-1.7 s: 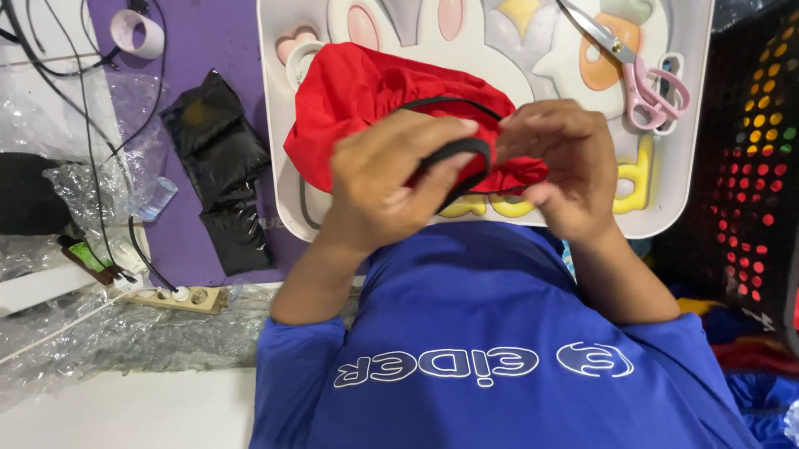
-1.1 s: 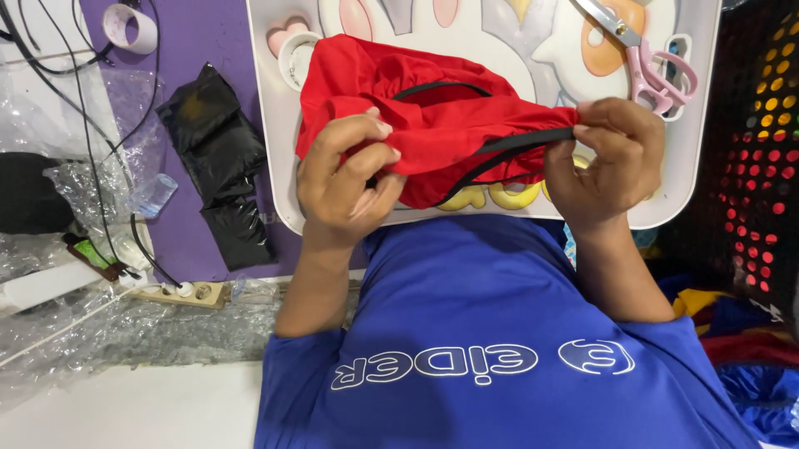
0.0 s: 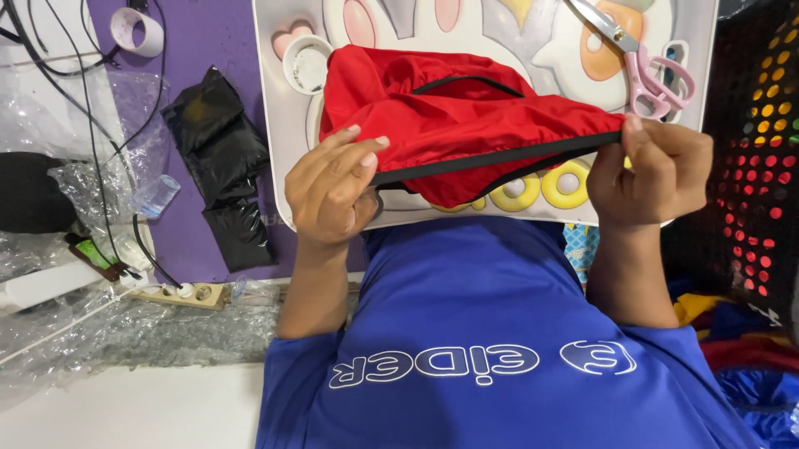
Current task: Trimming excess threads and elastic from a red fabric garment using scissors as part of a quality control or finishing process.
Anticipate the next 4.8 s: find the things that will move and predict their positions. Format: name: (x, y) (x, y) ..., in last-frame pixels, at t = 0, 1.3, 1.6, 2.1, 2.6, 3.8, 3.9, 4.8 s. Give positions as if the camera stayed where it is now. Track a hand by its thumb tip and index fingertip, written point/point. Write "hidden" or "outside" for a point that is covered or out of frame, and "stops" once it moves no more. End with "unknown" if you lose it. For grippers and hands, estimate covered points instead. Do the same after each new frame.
red fabric garment with black elastic trim: (456, 125) (467, 137) (469, 136) (464, 126) (473, 131) (464, 126) (464, 124) (467, 133)
left hand: (362, 161)/(370, 163) (411, 131)/(405, 168) (414, 132)/(414, 163) (470, 158)/(483, 157) (448, 173)/(447, 179) (469, 169)/(461, 176) (455, 162)/(444, 178) (422, 160)/(412, 178)
right hand: (638, 121)/(632, 125) (590, 122)/(589, 131) (595, 120)/(598, 125) (526, 167)/(563, 132) (592, 146)/(591, 164) (544, 161)/(546, 165) (557, 157)/(568, 166) (635, 163)/(625, 178)

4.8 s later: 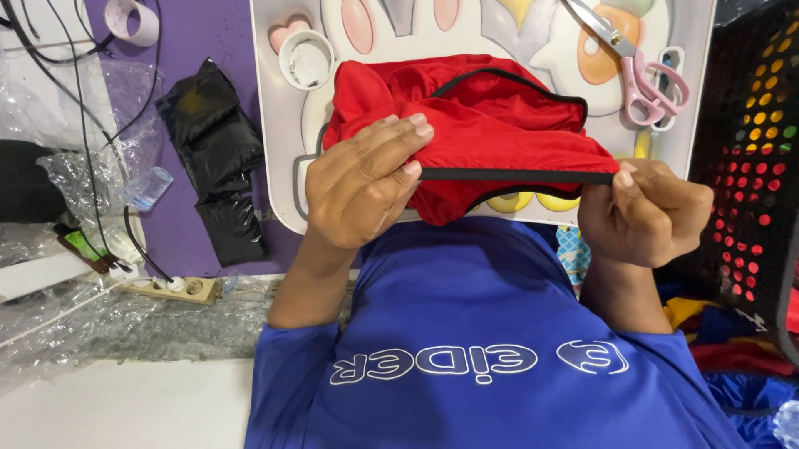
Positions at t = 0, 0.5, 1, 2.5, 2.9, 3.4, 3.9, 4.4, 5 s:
red fabric garment with black elastic trim: (464, 132) (463, 132) (456, 133) (468, 116) (443, 111) (446, 114) (458, 122) (465, 116) (465, 112)
left hand: (418, 159)/(408, 177) (395, 155)/(389, 174) (429, 138)/(425, 135) (413, 135)/(424, 156) (365, 122)/(392, 137) (419, 132)/(422, 136) (434, 141)/(428, 141) (475, 154)/(464, 138) (444, 137)/(457, 160)
right hand: (630, 167)/(621, 182) (621, 168)/(617, 186) (566, 157)/(561, 156) (533, 154)/(537, 158) (577, 150)/(586, 164) (561, 149)/(567, 150) (597, 136)/(588, 129) (603, 133)/(597, 126) (600, 158)/(598, 162)

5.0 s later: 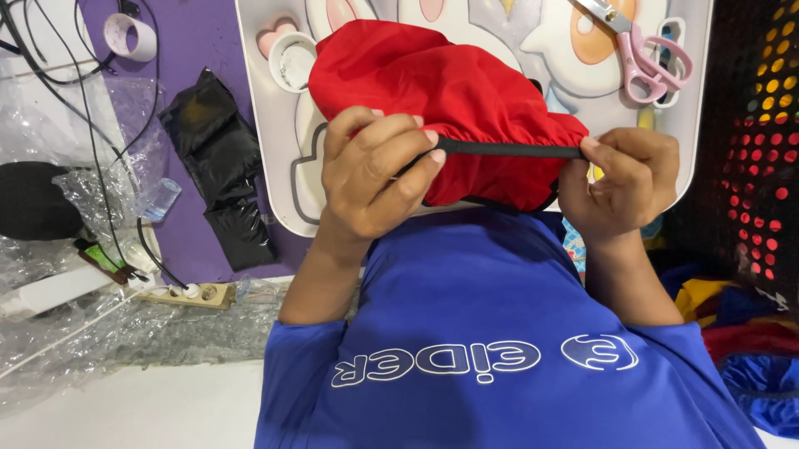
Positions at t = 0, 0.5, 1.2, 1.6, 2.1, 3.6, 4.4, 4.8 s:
red fabric garment with black elastic trim: (449, 106) (451, 107) (464, 107) (468, 109) (475, 130) (458, 146) (488, 146) (480, 143)
pink-handled scissors: (622, 26) (622, 26) (622, 26) (622, 26) (622, 26) (622, 26) (625, 28) (631, 50)
left hand: (426, 134)/(439, 157) (419, 135)/(434, 154) (434, 134)/(436, 136) (438, 150)/(454, 131) (431, 143)/(444, 146) (463, 136)/(470, 155) (466, 123)/(480, 116) (468, 128)/(475, 117)
right hand: (596, 142)/(592, 147) (605, 154)/(596, 162) (639, 138)/(622, 134) (607, 113)/(607, 108) (603, 110)/(603, 114) (480, 132)/(492, 125) (651, 90)/(653, 61) (646, 109)/(636, 99)

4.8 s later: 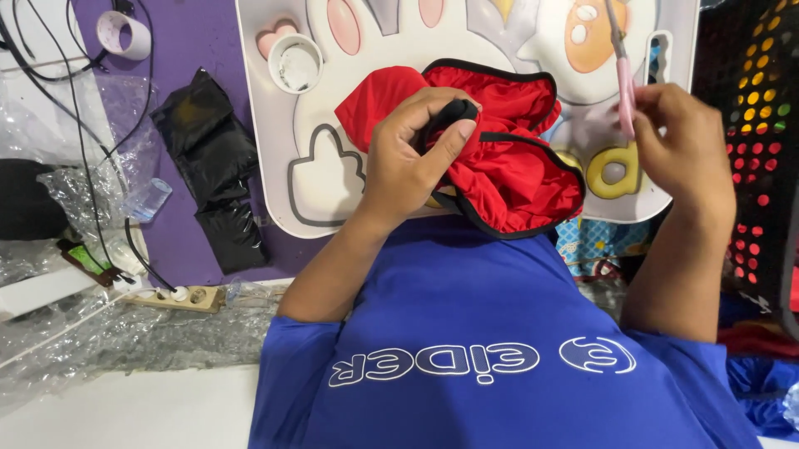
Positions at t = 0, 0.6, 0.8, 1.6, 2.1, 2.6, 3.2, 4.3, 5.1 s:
red fabric garment with black elastic trim: (481, 140) (461, 142) (460, 142) (457, 143) (456, 144) (452, 144) (457, 141) (453, 139) (443, 145)
pink-handled scissors: (622, 57) (542, 157) (536, 157) (537, 157) (547, 154) (535, 163) (554, 151) (554, 158) (532, 170)
left hand: (469, 124)/(476, 114) (455, 111)/(455, 109) (455, 113)/(455, 108) (452, 116)/(453, 111) (446, 114)/(450, 107) (447, 116)/(450, 114) (445, 112)/(448, 108) (438, 118)/(447, 114) (431, 125)/(446, 130)
right hand: (636, 114)/(627, 104) (535, 234)/(549, 181) (530, 221)/(557, 184) (558, 195)/(570, 192) (538, 215)/(578, 202) (549, 205)/(578, 209) (540, 212)/(575, 198) (539, 225)/(574, 206) (543, 217)/(583, 215)

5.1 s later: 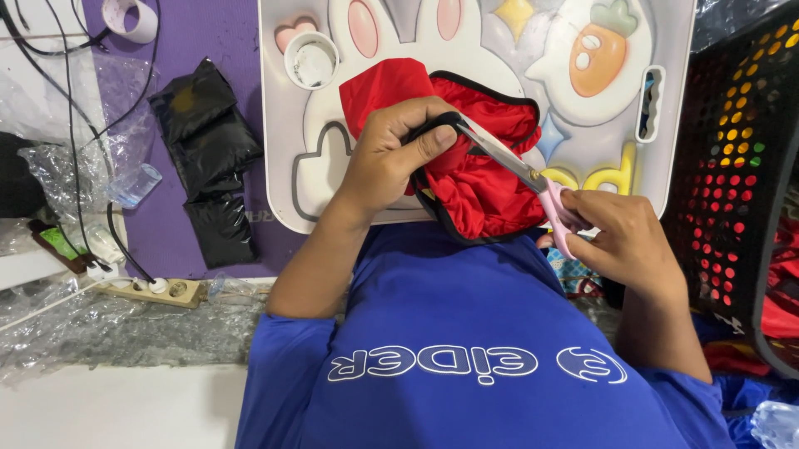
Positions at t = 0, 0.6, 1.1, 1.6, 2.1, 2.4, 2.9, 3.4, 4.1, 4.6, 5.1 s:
red fabric garment with black elastic trim: (462, 150) (462, 150) (452, 157) (449, 169) (449, 171) (446, 171) (444, 171) (432, 145) stops
pink-handled scissors: (538, 183) (567, 166) (535, 185) (530, 191) (535, 186) (537, 184) (555, 175) (539, 183) (530, 186) stops
left hand: (454, 130)/(466, 136) (445, 129)/(454, 138) (440, 132)/(448, 145) (434, 144)/(444, 161) (431, 144)/(436, 161) (431, 145)/(433, 164) (428, 141)/(440, 161) (435, 118)/(434, 128) (439, 127)/(438, 132) stops
right hand: (543, 229)/(581, 229) (545, 220)/(585, 217) (534, 234)/(571, 223) (544, 225)/(568, 228) (550, 205)/(563, 214) (534, 216)/(572, 217) (539, 234)/(571, 209) (534, 245)/(558, 226) (535, 232)/(545, 231) (524, 248)/(542, 225) (532, 230)/(564, 236)

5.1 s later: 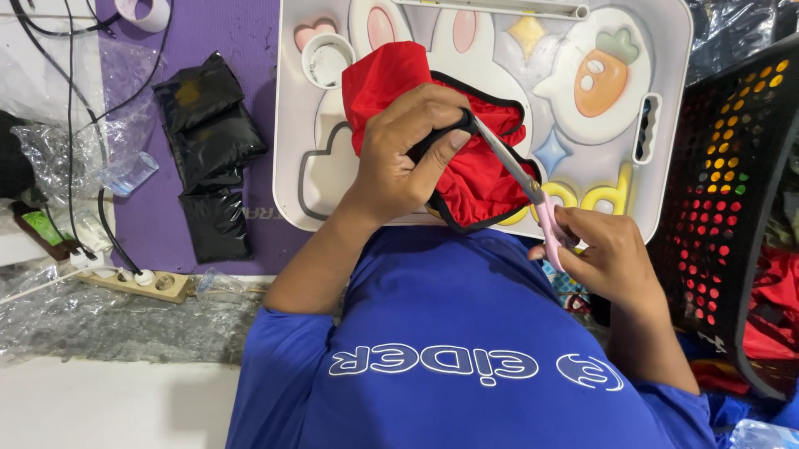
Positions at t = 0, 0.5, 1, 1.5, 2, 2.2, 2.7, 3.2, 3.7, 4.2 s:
red fabric garment with black elastic trim: (458, 140) (458, 142) (458, 144) (457, 144) (470, 139) (470, 137) (485, 125) (531, 91) (523, 18) (502, 33)
pink-handled scissors: (537, 196) (536, 195) (540, 189) (598, 135) (611, 129) (611, 125) (606, 122) (610, 166) stops
left hand: (464, 128)/(464, 132) (464, 130)/(468, 128) (463, 131)/(469, 130) (442, 123)/(471, 123) (452, 117)/(463, 117) (453, 109)/(464, 116) (476, 101)/(492, 83) (508, 49)/(541, 39) (527, 44)/(521, 37) (485, 46)/(484, 30)
right hand: (536, 238)/(567, 246) (524, 248)/(568, 243) (529, 244)/(545, 227) (577, 188)/(614, 205) (621, 163)/(637, 182) (614, 167)/(636, 175) (614, 160)/(632, 171) (607, 99)/(618, 68) (589, 6)/(611, 1) (492, 78)/(525, 21)

